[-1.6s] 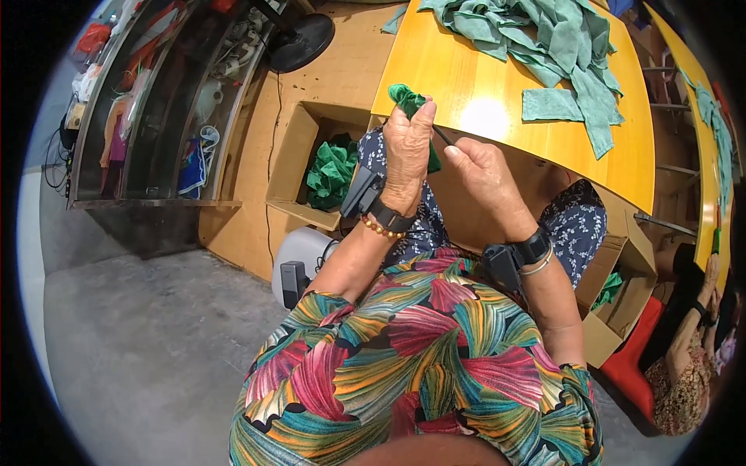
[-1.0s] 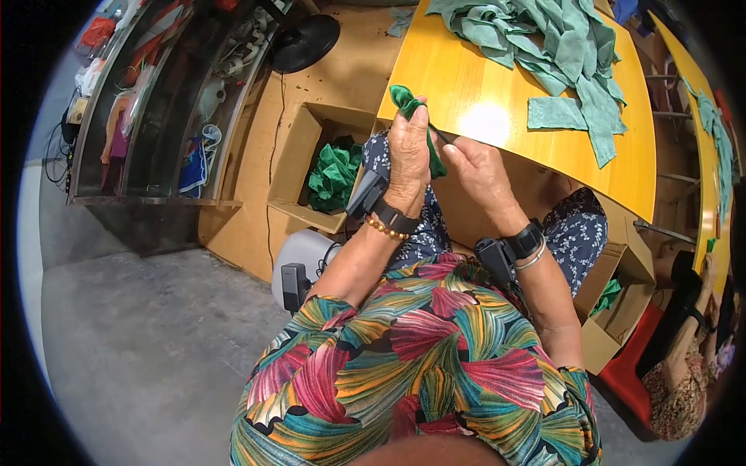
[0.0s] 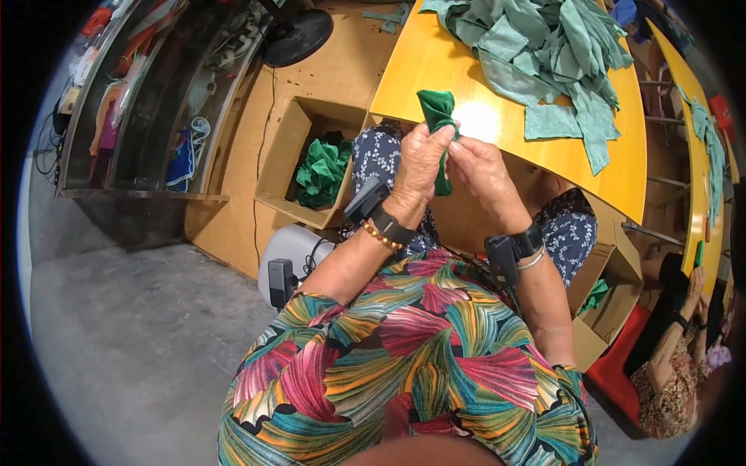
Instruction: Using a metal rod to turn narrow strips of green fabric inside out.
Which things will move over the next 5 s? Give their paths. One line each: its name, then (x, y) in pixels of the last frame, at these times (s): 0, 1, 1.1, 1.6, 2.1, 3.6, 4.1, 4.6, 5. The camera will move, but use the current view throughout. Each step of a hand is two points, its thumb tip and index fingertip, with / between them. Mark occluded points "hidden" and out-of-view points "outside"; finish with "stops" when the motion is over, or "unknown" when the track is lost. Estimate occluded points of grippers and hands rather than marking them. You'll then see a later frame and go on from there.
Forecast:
shiny dark green fabric strip: (439, 116) (440, 138) (438, 140) (441, 135) (443, 127) (438, 137) (436, 141) (444, 129) (444, 134)
left hand: (448, 126)/(456, 127) (434, 109)/(433, 108) (434, 108)/(432, 105) (412, 100)/(414, 94) (442, 129)/(445, 132) (425, 109)/(434, 101) (429, 112)/(431, 92) (422, 122)/(433, 108) (423, 113)/(425, 105)
right hand: (454, 144)/(448, 164) (453, 157)/(451, 160) (441, 172)/(438, 169) (453, 170)/(454, 177) (461, 152)/(453, 159) (445, 164)/(442, 176) (448, 167)/(441, 166) (463, 156)/(460, 145) (462, 157)/(459, 144)

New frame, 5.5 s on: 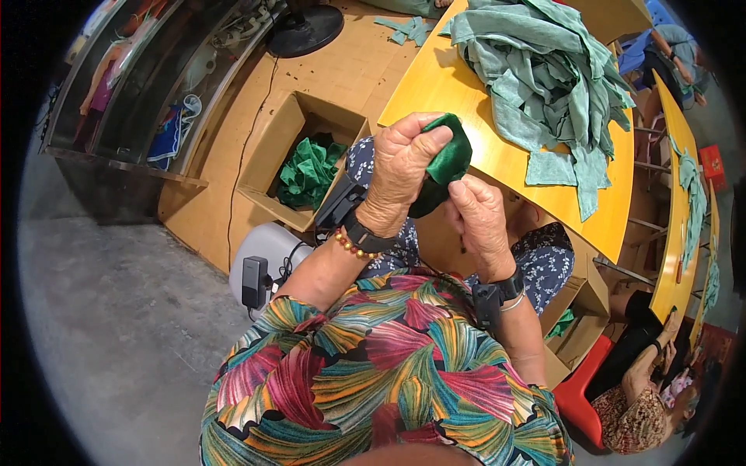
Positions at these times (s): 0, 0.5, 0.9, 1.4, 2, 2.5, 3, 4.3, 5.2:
left hand: (447, 133)/(451, 123) (450, 138)/(452, 117) (446, 142)/(451, 126) (457, 147)/(463, 136) (449, 148)/(458, 145) (448, 148)/(452, 130) (455, 136)/(458, 126) (436, 137)/(437, 123) (443, 148)/(447, 131)
right hand: (454, 187)/(450, 201) (454, 186)/(448, 188) (457, 189)/(452, 193) (457, 191)/(454, 191) (455, 193)/(451, 194) (462, 190)/(455, 185) (449, 186)/(444, 198) (450, 185)/(444, 189) (457, 188)/(450, 191)

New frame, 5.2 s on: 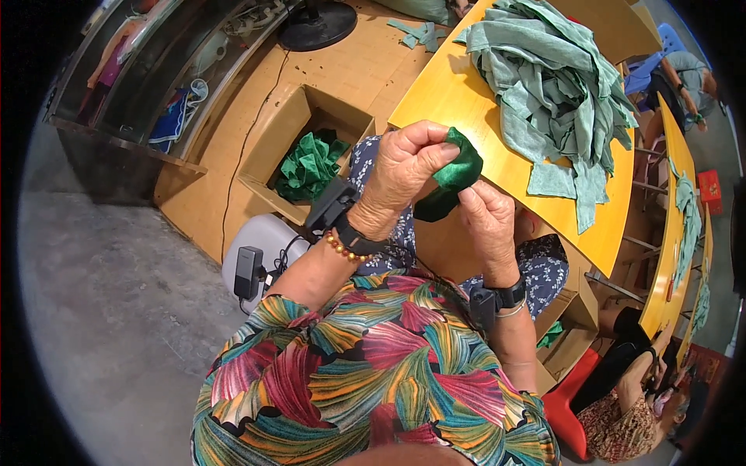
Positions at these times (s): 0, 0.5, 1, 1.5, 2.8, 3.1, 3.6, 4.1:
left hand: (451, 151)/(456, 135) (449, 135)/(456, 129) (462, 148)/(468, 139) (454, 143)/(470, 146) (456, 143)/(462, 146) (458, 145)/(458, 156) (462, 173)/(453, 121) (420, 148)/(421, 144)
right hand: (460, 192)/(453, 194) (459, 193)/(452, 190) (466, 191)/(461, 189) (465, 200)/(459, 196) (469, 198)/(464, 209) (471, 199)/(468, 212) (476, 194)/(478, 185) (473, 194)/(482, 185)

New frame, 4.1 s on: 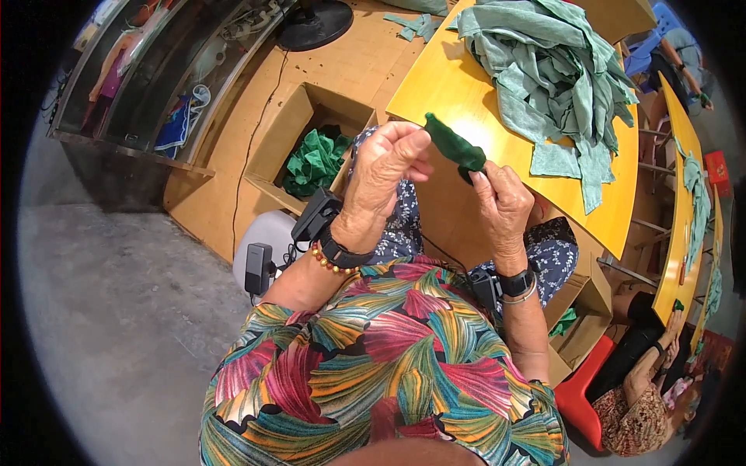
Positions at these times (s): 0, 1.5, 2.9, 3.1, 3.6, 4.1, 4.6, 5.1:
shiny dark green fabric strip: (458, 148) (455, 151) (492, 144) (484, 145) (496, 124) (475, 130) (477, 137) (470, 150)
left hand: (418, 132)/(419, 129) (449, 132)/(446, 124) (488, 161)/(492, 122) (472, 170)/(469, 133) (491, 112)/(494, 86) (470, 108)/(475, 108) (463, 110)/(471, 80) (475, 113)/(477, 96)
right hand: (476, 177)/(485, 167) (467, 176)/(469, 171) (504, 130)/(492, 142) (516, 111)/(503, 121) (510, 140)/(500, 151) (484, 155)/(479, 174) (492, 163)/(490, 188) (491, 168)/(487, 186)

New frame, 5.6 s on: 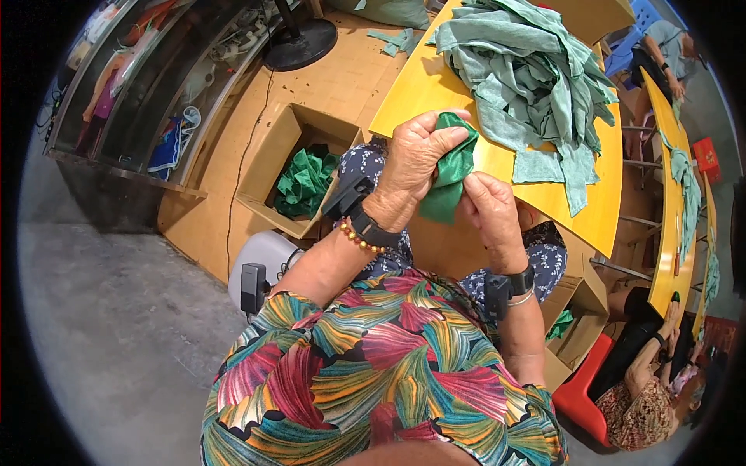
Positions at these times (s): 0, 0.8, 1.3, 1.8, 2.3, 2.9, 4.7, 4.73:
shiny dark green fabric strip: (452, 165) (449, 173) (441, 167) (438, 165) (437, 168) (446, 165) (460, 174) (460, 174)
left hand: (460, 133)/(465, 118) (450, 146)/(456, 137) (439, 134)/(443, 131) (425, 125)/(428, 120) (432, 135)/(409, 155) (432, 134)/(435, 117) (463, 154)/(466, 149) (465, 153)/(468, 149)
right hand: (469, 177)/(470, 202) (468, 180)/(465, 201) (455, 182)/(453, 206) (460, 186)/(458, 206) (461, 179)/(459, 203) (467, 184)/(468, 209) (480, 189)/(476, 200) (480, 188)/(477, 200)

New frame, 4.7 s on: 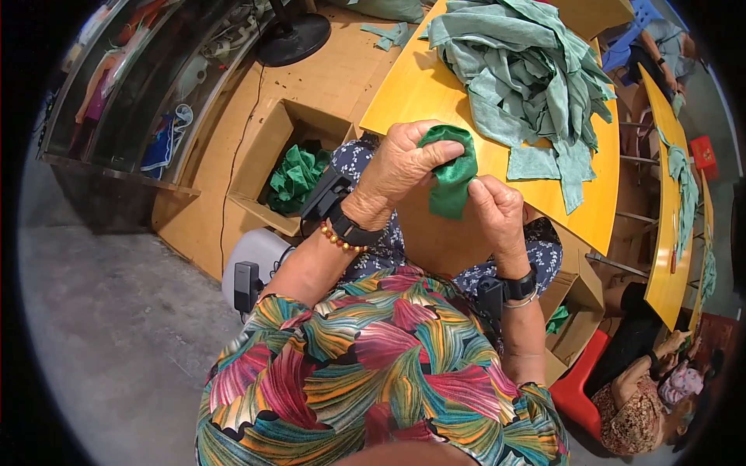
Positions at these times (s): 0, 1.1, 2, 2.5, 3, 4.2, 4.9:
shiny dark green fabric strip: (452, 171) (449, 185) (445, 176) (437, 167) (444, 165) (443, 151) (438, 163)
left hand: (456, 150)/(460, 145) (462, 163)/(467, 152) (445, 155)/(449, 151) (437, 145)/(439, 138) (449, 146)/(448, 146) (453, 166)/(455, 147) (444, 146)/(442, 144)
right hand: (472, 185)/(470, 197) (460, 189)/(453, 203) (458, 186)/(449, 201) (462, 189)/(459, 202) (457, 180)/(451, 199) (459, 175)/(449, 196) (460, 183)/(456, 206)

